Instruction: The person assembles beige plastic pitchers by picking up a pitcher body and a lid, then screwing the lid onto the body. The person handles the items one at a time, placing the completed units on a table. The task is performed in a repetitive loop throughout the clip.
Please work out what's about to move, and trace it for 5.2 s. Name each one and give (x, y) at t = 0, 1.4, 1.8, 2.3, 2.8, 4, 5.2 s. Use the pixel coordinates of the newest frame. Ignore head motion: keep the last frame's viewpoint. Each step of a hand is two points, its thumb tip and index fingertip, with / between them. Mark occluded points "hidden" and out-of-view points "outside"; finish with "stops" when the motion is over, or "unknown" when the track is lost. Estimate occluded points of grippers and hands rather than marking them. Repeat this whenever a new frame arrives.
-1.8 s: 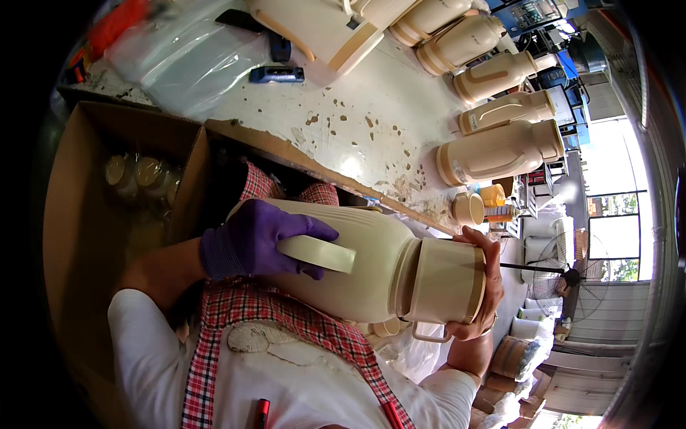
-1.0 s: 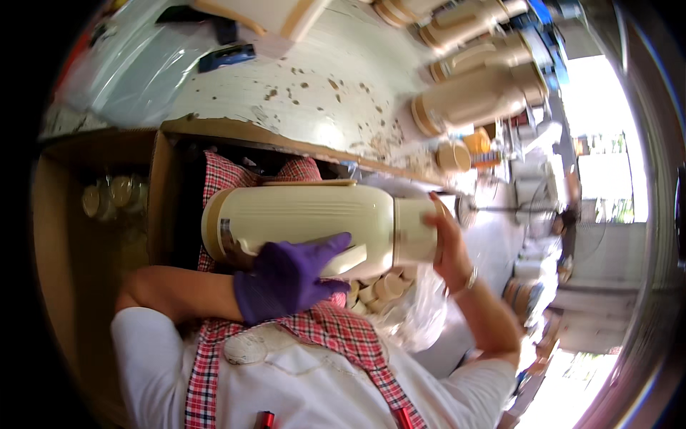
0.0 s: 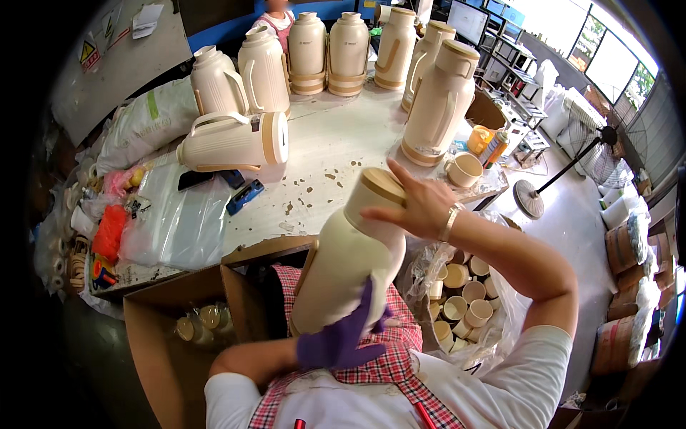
beige pitcher body: (343, 273) (438, 131) stops
beige pitcher body: (347, 54) (351, 57) (340, 66) (314, 183) (298, 167) (307, 155) (300, 170)
beige cup lid with tan top: (378, 201) (452, 79) stops
beige cup lid with tan top: hidden hidden hidden hidden hidden (341, 76) (298, 96)
left hand: (377, 334)/(372, 278) (333, 203)/(332, 187) (330, 198)/(326, 184) (269, 179)/(254, 139) (242, 185)/(219, 161) (308, 192)/(255, 157) (307, 183)/(264, 148)
right hand: (364, 220)/(398, 161) (347, 18)/(364, 8) (341, 37)/(347, 37) (337, 137)/(329, 100) (435, 319)/(438, 320) (356, 116)/(339, 29) (307, 106)/(288, 56)

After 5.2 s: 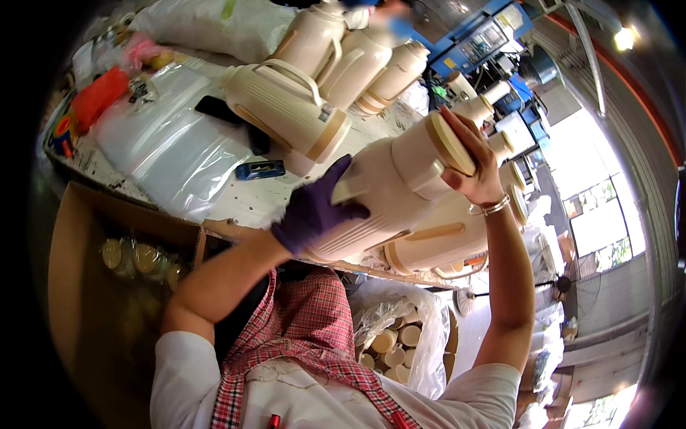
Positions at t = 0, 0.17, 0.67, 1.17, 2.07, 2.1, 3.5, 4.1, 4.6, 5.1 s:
beige pitcher body: (364, 202) (372, 203) (517, 396) (511, 295) (446, 163) (446, 163) (463, 164) stops
beige pitcher body: (287, 110) (287, 110) (287, 110) (287, 110) (287, 110) (287, 110) (347, 182) (374, 190) (362, 180) (336, 186)
beige cup lid with tan top: (432, 153) (427, 147) (393, 263) (417, 150) (473, 143) (476, 144) hidden hidden hidden hidden
beige cup lid with tan top: hidden hidden hidden hidden hidden hidden hidden (380, 328) (466, 181) (408, 135)
left hand: (361, 216)/(343, 155) (394, 257)/(366, 200) (286, 317)/(306, 253) (407, 280)/(426, 241) (312, 226)/(319, 211) (314, 226)/(321, 212) (291, 184)/(278, 155) (373, 319)/(395, 303) (351, 230)/(323, 165) (320, 181)/(331, 132)
right hand: (438, 173)/(447, 110) (425, 154)/(449, 111) (503, 312)/(419, 202) (429, 213)/(495, 185) (401, 175)/(412, 161) (403, 174)/(413, 162) (382, 350)/(387, 346) (383, 353)/(377, 345) (456, 246)/(519, 159) (418, 179)/(401, 86)

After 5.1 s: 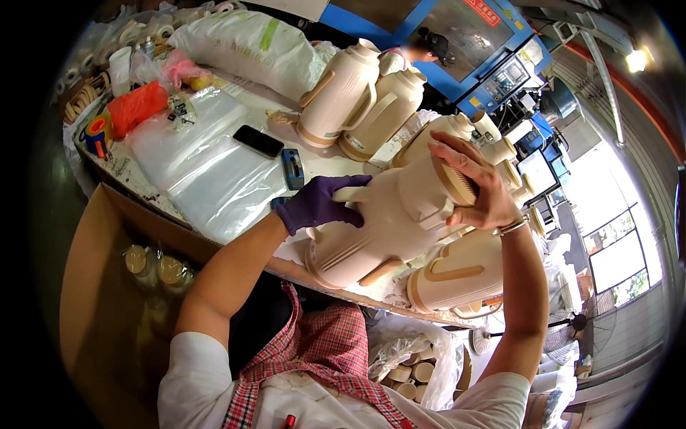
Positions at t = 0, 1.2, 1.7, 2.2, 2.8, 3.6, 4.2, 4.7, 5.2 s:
beige pitcher body: (459, 273) (459, 273) (485, 269) (499, 235) hidden hidden (537, 240) stops
beige pitcher body: (370, 231) (374, 325) (420, 289) (436, 280) (474, 258) stops
beige pitcher body: (429, 139) (429, 139) (429, 139) (429, 139) (431, 185) (401, 228) (401, 228) (393, 237) (385, 243)
beige cup lid with tan top: (527, 253) (527, 253) (511, 243) (526, 211) hidden hidden (540, 208) stops
beige cup lid with tan top: (437, 184) (435, 276) (477, 267) (489, 254) (524, 232) stops
beige cup lid with tan top: hidden hidden hidden hidden hidden (379, 391) (418, 326) (480, 205) (460, 204)
left hand: (355, 224)/(368, 178) (367, 369)/(364, 310) (402, 330)/(415, 292) (427, 316)/(443, 281) (454, 142)/(464, 135) (450, 256)/(485, 234) (408, 352)/(409, 331) (382, 232)/(389, 189) (383, 233)/(398, 193)
right hand: (447, 231)/(436, 145) (434, 322)/(491, 273) (447, 294)/(494, 301) (468, 258)/(478, 255) (395, 373)/(394, 375) (390, 385)/(396, 385) (434, 353)/(443, 299) (481, 235)/(481, 167) (469, 236)/(461, 171)

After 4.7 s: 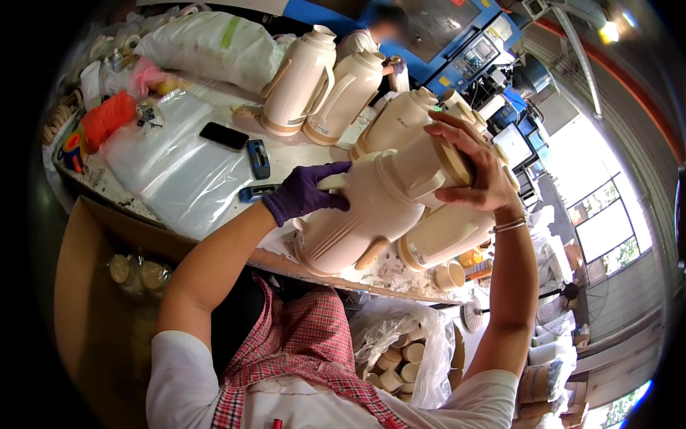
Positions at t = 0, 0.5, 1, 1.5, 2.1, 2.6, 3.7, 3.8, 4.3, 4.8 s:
beige pitcher body: (445, 236) (445, 236) (445, 236) (445, 236) (445, 236) (461, 232) (458, 240) stops
beige pitcher body: (359, 214) (351, 221) (359, 217) (330, 352) (423, 251) (411, 207) (426, 210) stops
beige pitcher body: (394, 123) (394, 123) (394, 123) (394, 123) (394, 123) (394, 123) (331, 142) (301, 162) (338, 197) (338, 197)
beige cup lid with tan top: (434, 166) (415, 169) (405, 168) (406, 333) (494, 205) (454, 170) (472, 170) stops
beige cup lid with tan top: hidden hidden hidden hidden hidden hidden (394, 379) (392, 379) (400, 342) (409, 294)
left hand: (345, 209)/(349, 166) (347, 210)/(359, 169) (417, 292)/(391, 235) (281, 357)/(293, 281) (402, 262)/(394, 202) (378, 246)/(365, 213) (372, 91)/(386, 79) (361, 91)/(374, 77) (389, 320)/(391, 271) (370, 311)/(375, 262)
right hand: (441, 198)/(433, 128) (429, 201)/(414, 136) (392, 166)/(416, 127) (470, 359)/(429, 239) (469, 223)/(491, 214) (450, 240)/(477, 233) (375, 379)/(378, 377) (376, 382)/(379, 380) (427, 343)/(407, 327) (387, 329)/(441, 268)

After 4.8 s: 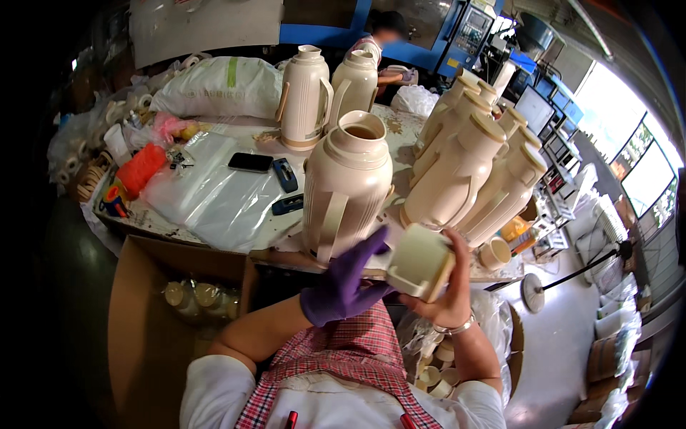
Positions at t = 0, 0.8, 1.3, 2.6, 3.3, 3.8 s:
beige pitcher body: (346, 188) (327, 202) (335, 205) (442, 236) (440, 211) (440, 211)
beige pitcher body: (353, 86) (353, 86) (353, 86) (353, 86) (334, 99) (306, 157)
beige cup lid with tan top: (421, 263) (353, 126) (350, 141) (495, 192) (484, 156) (484, 156)
left hand: (386, 285)/(376, 234) (311, 209)/(298, 175) (328, 217)/(308, 179) (466, 290)/(475, 263) (333, 93)/(318, 78) (283, 141)/(282, 133)
right hand: (406, 302)/(453, 234) (372, 147)/(335, 89) (363, 150)/(330, 101) (465, 234)/(530, 198) (511, 278)/(514, 271) (423, 386)/(443, 391)

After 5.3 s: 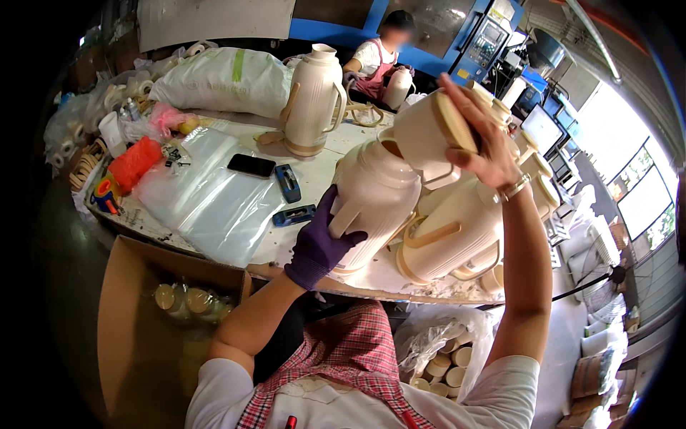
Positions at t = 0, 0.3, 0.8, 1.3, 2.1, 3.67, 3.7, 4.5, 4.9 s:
beige pitcher body: (370, 204) (345, 210) (350, 208) (346, 208) (337, 249) (430, 185) stops
beige pitcher body: (313, 101) (313, 101) (313, 101) (313, 101) (313, 101) (313, 101) (313, 101) (307, 118) (326, 225)
beige cup lid with tan top: (434, 131) (399, 149) (399, 150) (403, 151) (360, 183) (466, 139) stops
beige cup lid with tan top: hidden hidden hidden hidden hidden hidden hidden (414, 366) (479, 336)
left hand: (357, 235)/(327, 185) (344, 226)/(327, 177) (348, 228)/(329, 178) (349, 228)/(331, 179) (278, 245)/(285, 216) (352, 187)/(348, 165) (334, 175)/(333, 157) (239, 78)/(245, 75) (248, 210)/(245, 201)
right hand: (450, 161)/(446, 81) (409, 162)/(383, 95) (410, 159)/(384, 98) (404, 157)/(378, 98) (440, 186)/(361, 123) (421, 376)/(425, 379) (415, 380)/(419, 384) (401, 368)/(426, 366) (469, 364)/(503, 323)

